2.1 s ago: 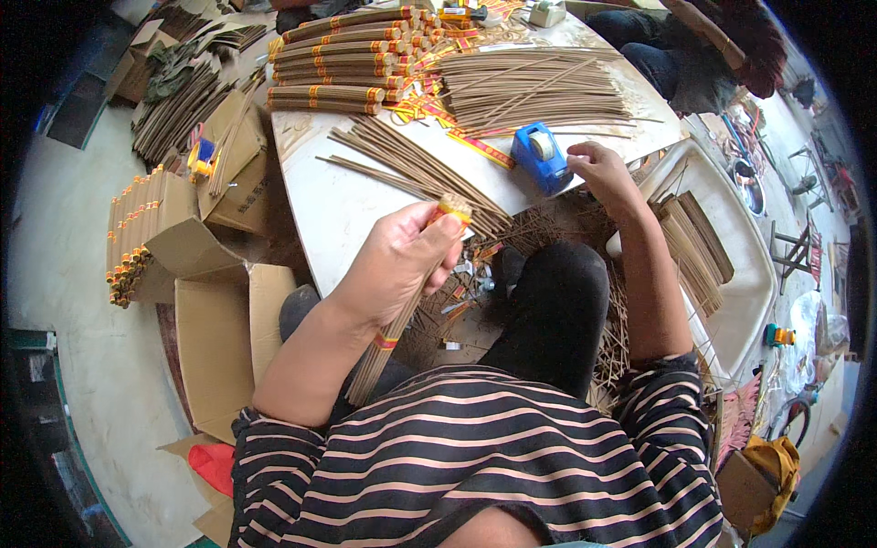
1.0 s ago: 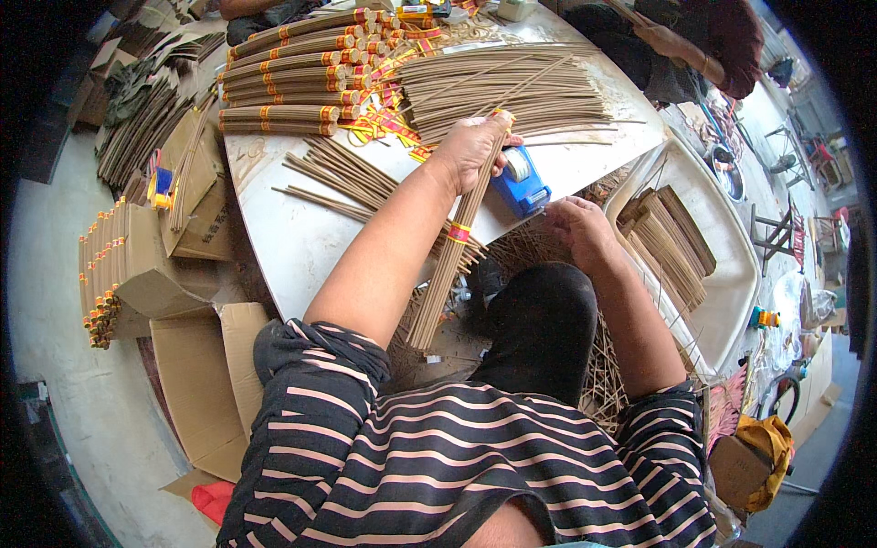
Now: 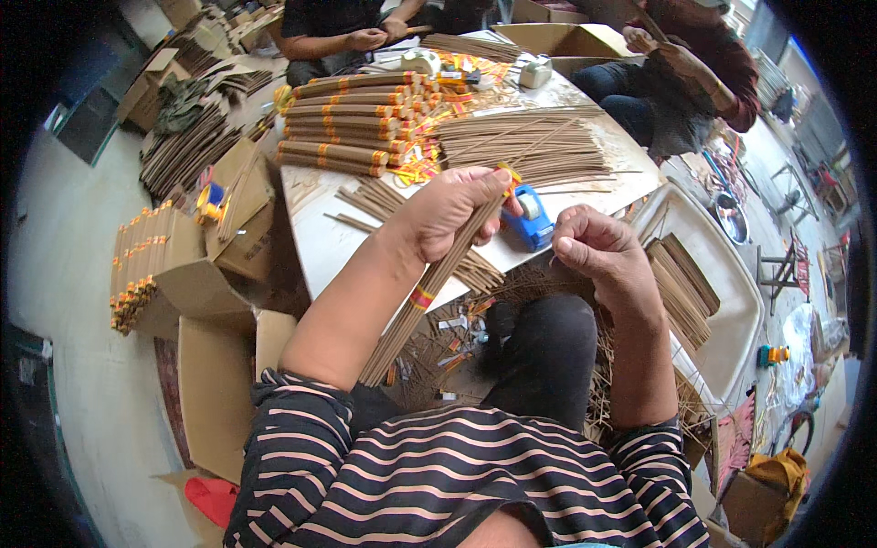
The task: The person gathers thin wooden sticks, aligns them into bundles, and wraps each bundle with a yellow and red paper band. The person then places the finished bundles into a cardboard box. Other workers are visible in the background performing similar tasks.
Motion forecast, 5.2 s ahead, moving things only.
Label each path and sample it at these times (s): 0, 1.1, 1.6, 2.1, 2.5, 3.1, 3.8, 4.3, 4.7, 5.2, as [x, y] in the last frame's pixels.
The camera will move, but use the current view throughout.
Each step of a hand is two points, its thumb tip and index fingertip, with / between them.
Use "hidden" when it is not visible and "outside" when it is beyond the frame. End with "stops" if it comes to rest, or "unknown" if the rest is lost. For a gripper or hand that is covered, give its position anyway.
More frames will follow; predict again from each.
banded bundle of thin wooden sticks: [433, 281] [400, 366] [403, 376] [410, 377] [417, 370] [411, 372] [423, 368] [421, 365] [418, 370] [295, 262]
left hand: [503, 171]/[510, 198] [464, 252]/[481, 265] [461, 259]/[482, 278] [453, 260]/[479, 284] [441, 260]/[478, 291] [445, 264]/[471, 284] [449, 255]/[480, 279] [448, 251]/[479, 281] [440, 260]/[476, 292] [285, 173]/[277, 179]
right hand: [557, 244]/[563, 249] [477, 270]/[503, 271] [473, 285]/[501, 276] [476, 294]/[493, 260] [478, 296]/[488, 272] [488, 277]/[469, 244] [467, 253]/[461, 252] [481, 273]/[462, 243] [485, 288]/[460, 243] [502, 243]/[486, 233]

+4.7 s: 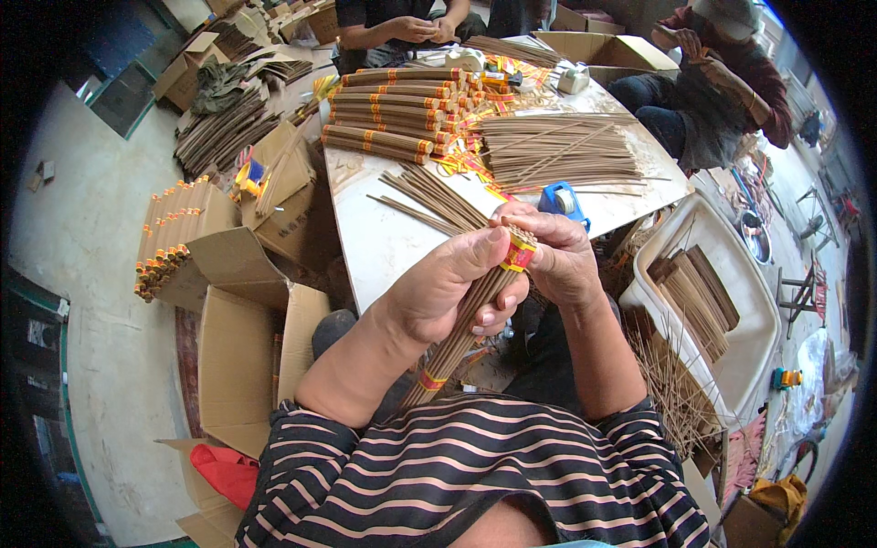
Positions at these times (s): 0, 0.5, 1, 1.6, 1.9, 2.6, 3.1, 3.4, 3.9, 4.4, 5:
banded bundle of thin wooden sticks: [462, 329] [357, 216] [362, 212] [397, 236] [417, 243] [363, 219] [391, 272] [402, 279] [403, 295] [403, 291] [392, 281]
left hand: [494, 223]/[521, 258] [361, 133]/[349, 139] [325, 120]/[330, 145] [310, 135]/[316, 132] [418, 262]/[439, 235] [384, 196]/[373, 201] [327, 161]/[330, 181] [337, 161]/[331, 180] [347, 172]/[345, 183] [358, 181]/[355, 184] [350, 208]/[338, 194]
right hand: [529, 258]/[508, 216] [542, 225]/[528, 216] [436, 281]/[438, 238] [418, 300]/[430, 290] [417, 308]/[435, 312] [422, 263]/[428, 243] [388, 297]/[407, 293] [400, 303]/[419, 298] [384, 310]/[403, 301] [388, 305]/[405, 296] [396, 289]/[406, 278]

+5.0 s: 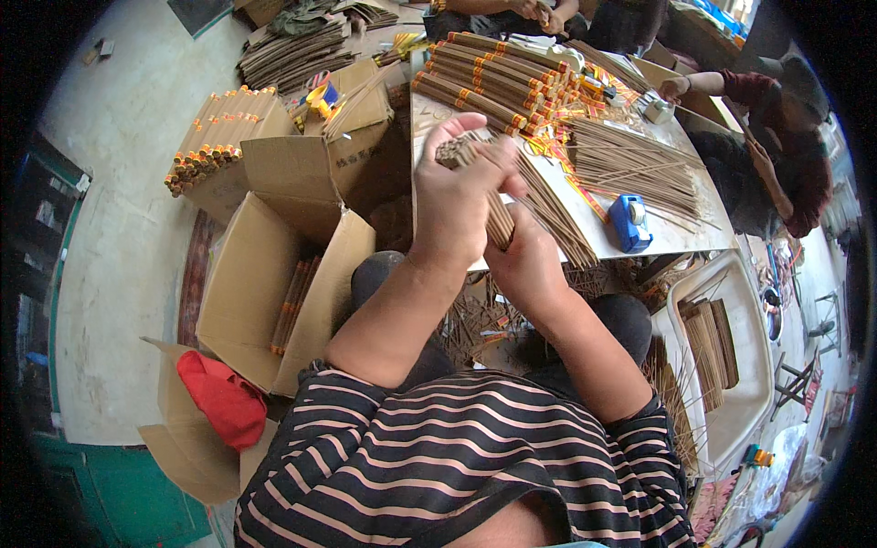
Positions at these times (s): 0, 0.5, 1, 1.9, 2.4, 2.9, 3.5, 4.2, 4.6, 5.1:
banded bundle of thin wooden sticks: [497, 222] [495, 243] [487, 214] [490, 148] [495, 154] [512, 273] [440, 371] [451, 341] [446, 307] [447, 299]
left hand: [504, 134]/[480, 121] [499, 119]/[504, 107] [519, 163]/[501, 175] [518, 113]/[503, 119] [520, 129]/[491, 67] [555, 268]/[556, 214] [514, 305]/[515, 332] [483, 289]/[494, 317] [477, 276]/[484, 305] [475, 267]/[481, 299]
right hand: [487, 234]/[498, 227] [464, 256]/[471, 247] [466, 241]/[477, 208] [456, 170]/[464, 141] [475, 192]/[488, 139] [539, 227]/[551, 224] [522, 286]/[514, 291] [500, 291]/[495, 276] [591, 206]/[598, 200] [580, 216]/[587, 208]

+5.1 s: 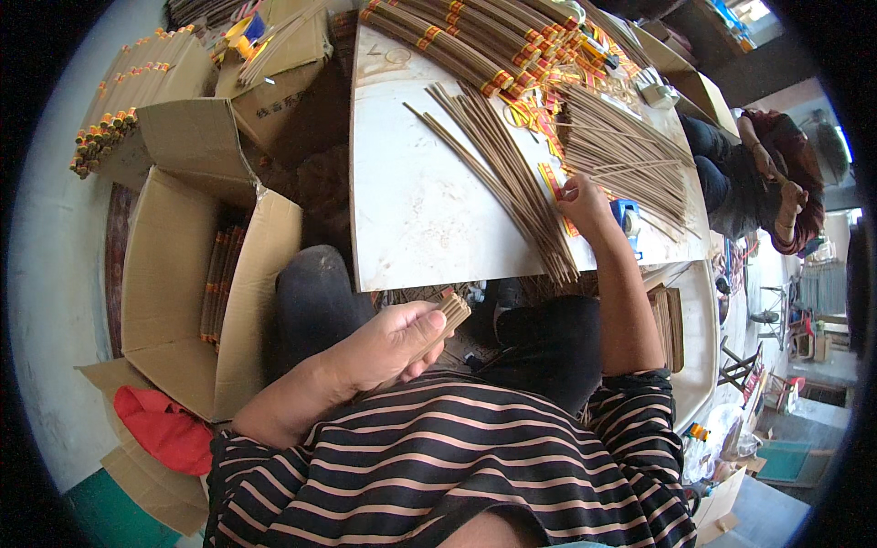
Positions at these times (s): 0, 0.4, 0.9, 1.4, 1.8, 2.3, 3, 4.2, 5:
banded bundle of thin wooden sticks: [404, 348] [403, 352] [404, 351] [407, 346] [406, 346] [409, 358] [422, 400] [428, 414] [432, 408]
yellow and red paper band: [554, 189] [562, 196] [558, 186] [564, 188] [571, 180] [539, 263] [495, 392] [501, 405] [477, 363]
yellow and red paper band: [565, 215] [566, 223] [550, 179] [560, 183] [554, 200] stops
left hand: [442, 311]/[445, 341] [443, 313]/[447, 341] [443, 314]/[449, 340] [443, 308]/[446, 338] [444, 309]/[451, 337] [445, 322]/[446, 347] [466, 372]/[478, 368] [468, 378]/[470, 398] [474, 385]/[478, 385]
right hand: [557, 204]/[567, 194] [557, 204]/[564, 194] [560, 193]/[565, 186] [562, 186]/[566, 187] [574, 175]/[576, 177] [537, 245]/[539, 258] [482, 374]/[487, 377] [477, 382]/[495, 384] [488, 355]/[515, 345]

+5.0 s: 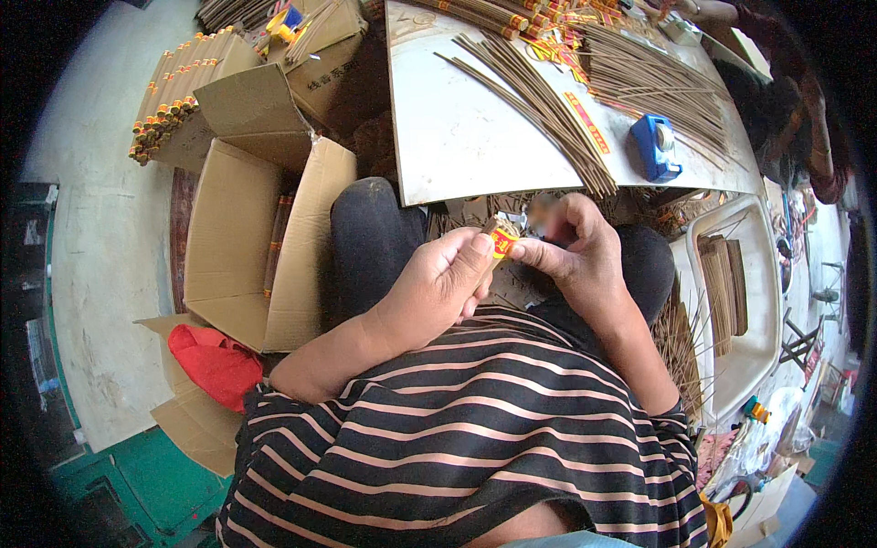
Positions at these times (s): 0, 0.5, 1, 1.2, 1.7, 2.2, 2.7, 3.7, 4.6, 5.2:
banded bundle of thin wooden sticks: [459, 285] [461, 288] [473, 291] [474, 294] [478, 290] [479, 286] [481, 275] [490, 300] [483, 330] [491, 332]
yellow and red paper band: [506, 242] [530, 261] [514, 251] [517, 253] [519, 251] [522, 246] [522, 236] [536, 267] [543, 299] [550, 314]
left hand: [497, 251]/[510, 270] [499, 243]/[511, 268] [498, 240]/[510, 275] [498, 242]/[510, 277] [503, 243]/[518, 270] [506, 240]/[518, 273] [513, 244]/[517, 263] [532, 270]/[531, 310] [525, 279]/[537, 318] [544, 278]/[547, 319]
right hand: [522, 247]/[549, 236] [559, 258]/[564, 227] [515, 261]/[531, 268] [515, 264]/[532, 269] [519, 257]/[534, 270] [520, 254]/[536, 259] [524, 252]/[532, 252] [543, 284]/[531, 257] [549, 292]/[543, 287] [556, 296]/[556, 298]

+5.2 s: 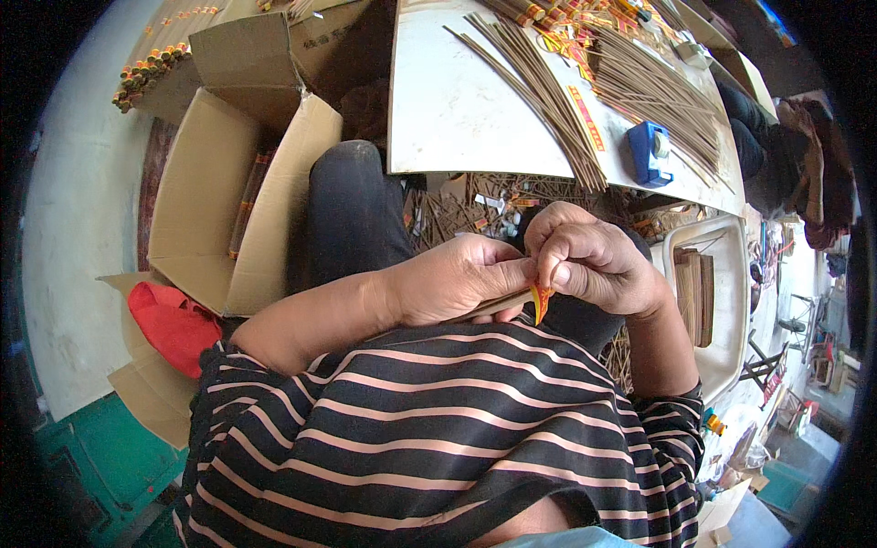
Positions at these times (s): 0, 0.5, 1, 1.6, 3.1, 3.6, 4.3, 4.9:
banded bundle of thin wooden sticks: [477, 310] [468, 276] [459, 283] [455, 284] [574, 194] [580, 163] [578, 163] [579, 146]
yellow and red paper band: [540, 296] [528, 235] [520, 233] [523, 243] [661, 134] [665, 131] [661, 127] [680, 124]
left hand: [537, 259]/[533, 302] [518, 232]/[519, 258] [503, 217]/[515, 255] [507, 212]/[521, 273] [665, 136]/[652, 154] [668, 125]/[661, 137] [666, 125]/[661, 136] [683, 118]/[673, 130]
right hand: [551, 278]/[548, 281] [516, 258]/[527, 257] [514, 248]/[532, 251] [519, 265]/[540, 230] [655, 161]/[654, 171] [654, 168]/[651, 173] [653, 190]/[649, 196] [694, 187]/[687, 191]

